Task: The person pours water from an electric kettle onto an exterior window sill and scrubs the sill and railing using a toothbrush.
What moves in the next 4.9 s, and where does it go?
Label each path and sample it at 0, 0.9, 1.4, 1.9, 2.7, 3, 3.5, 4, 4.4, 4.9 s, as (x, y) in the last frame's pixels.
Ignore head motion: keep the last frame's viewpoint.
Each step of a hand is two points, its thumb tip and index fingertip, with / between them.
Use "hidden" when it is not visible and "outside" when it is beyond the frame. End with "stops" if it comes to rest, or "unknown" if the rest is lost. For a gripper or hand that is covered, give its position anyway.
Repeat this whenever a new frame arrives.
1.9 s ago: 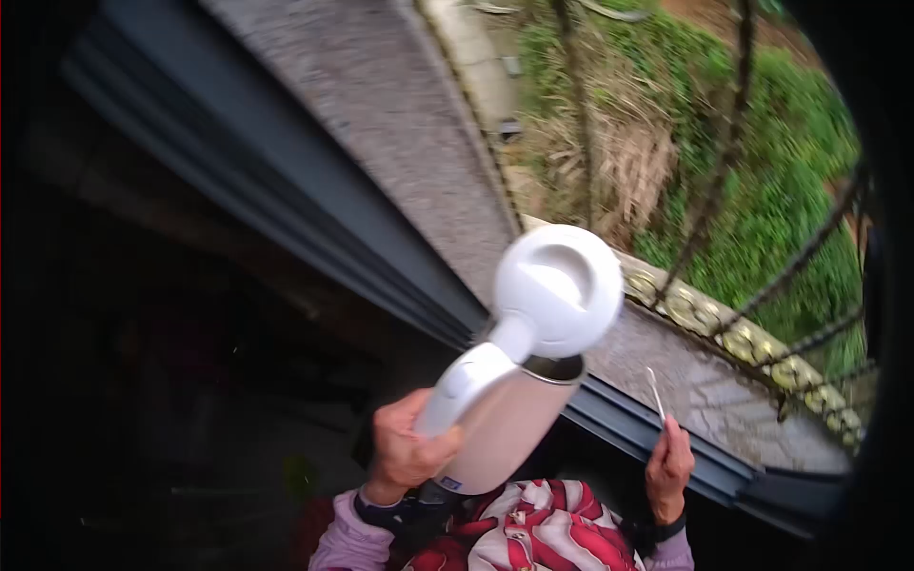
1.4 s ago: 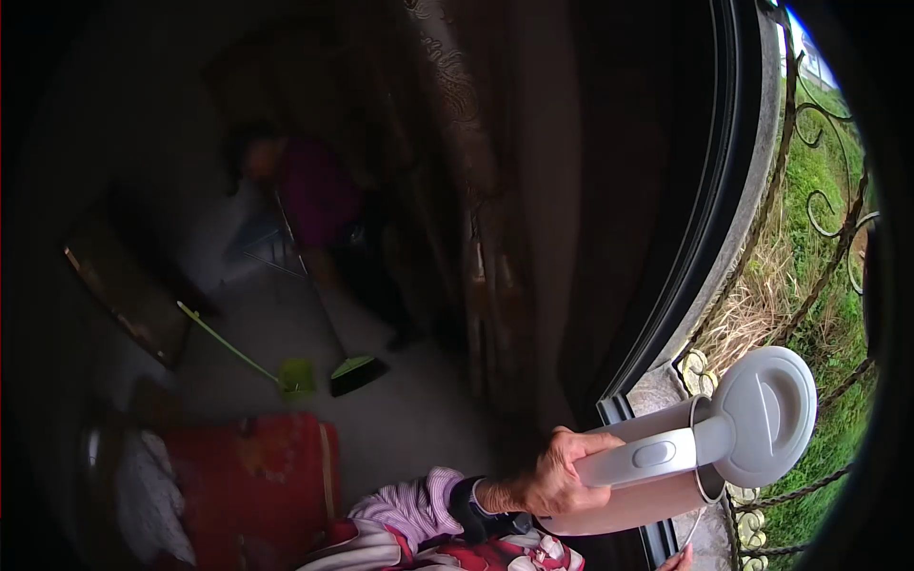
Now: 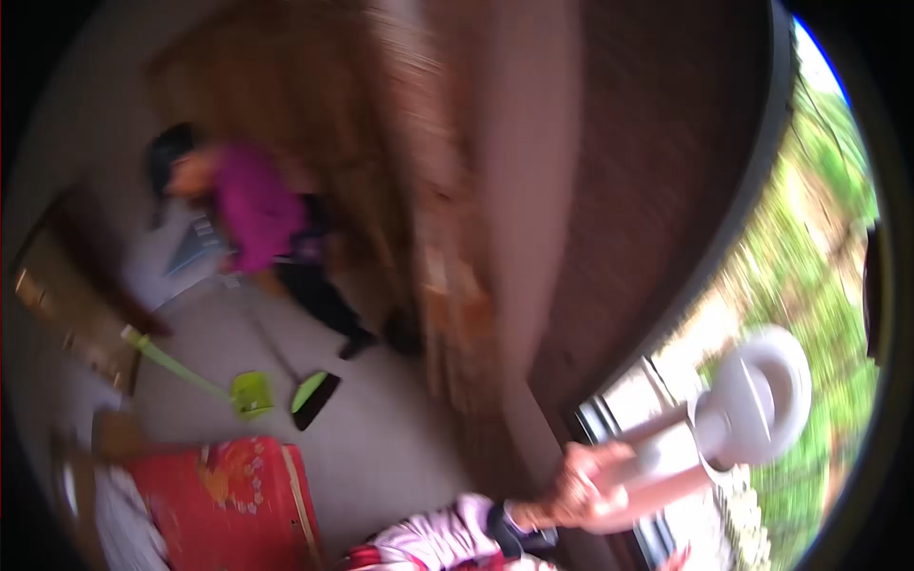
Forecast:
white toothbrush: hidden (709, 526) (707, 497) (729, 528) (721, 552) (749, 519) (737, 523) (737, 530) (740, 535) (752, 543)
left hand: (623, 494)/(635, 454) (608, 478)/(605, 470) (612, 476)/(613, 466) (613, 471)/(613, 460) stops
right hand: (671, 560)/(684, 544) (704, 550)/(705, 542) (696, 524)/(702, 515) (715, 553)/(725, 541) outside/(714, 565) (727, 547)/(742, 531) (717, 551)/(736, 533) (718, 552)/(732, 538) (720, 560)/(736, 546) (734, 569)/(746, 557)

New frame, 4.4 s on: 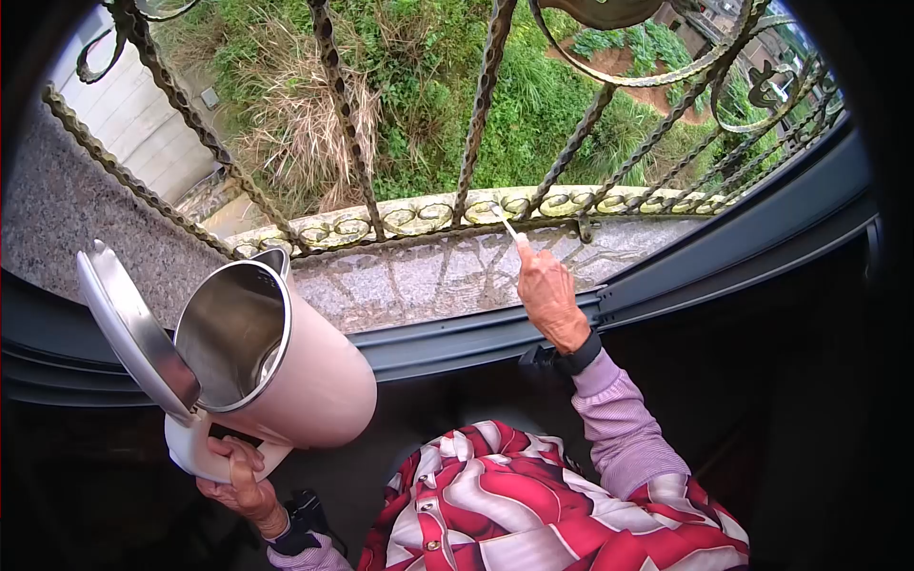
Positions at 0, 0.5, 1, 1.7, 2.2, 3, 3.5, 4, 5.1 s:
pink electric kettle with white lid: (269, 365) (270, 365) (269, 365) (272, 365) (270, 366) (270, 365) (274, 363) (383, 328) (420, 289)
white toothbrush: (510, 228) (534, 218) (522, 219) (529, 228) (537, 248) (520, 229) (543, 250) (547, 263) (488, 241)
left hand: (236, 453)/(225, 447) (236, 453)/(230, 450) (235, 455)/(228, 448) (234, 452)/(226, 439) (234, 451)/(228, 450) (235, 455)/(227, 451) (239, 458)/(226, 447) (312, 433)/(292, 410) (362, 390)/(336, 367)
right hand: (527, 265)/(523, 238) (555, 253)/(551, 230) (544, 250)/(535, 226) (546, 260)/(540, 241) (556, 274)/(556, 271) (537, 249)/(532, 239) (564, 279)/(556, 265) (567, 295)/(564, 278) (497, 260)/(485, 250)

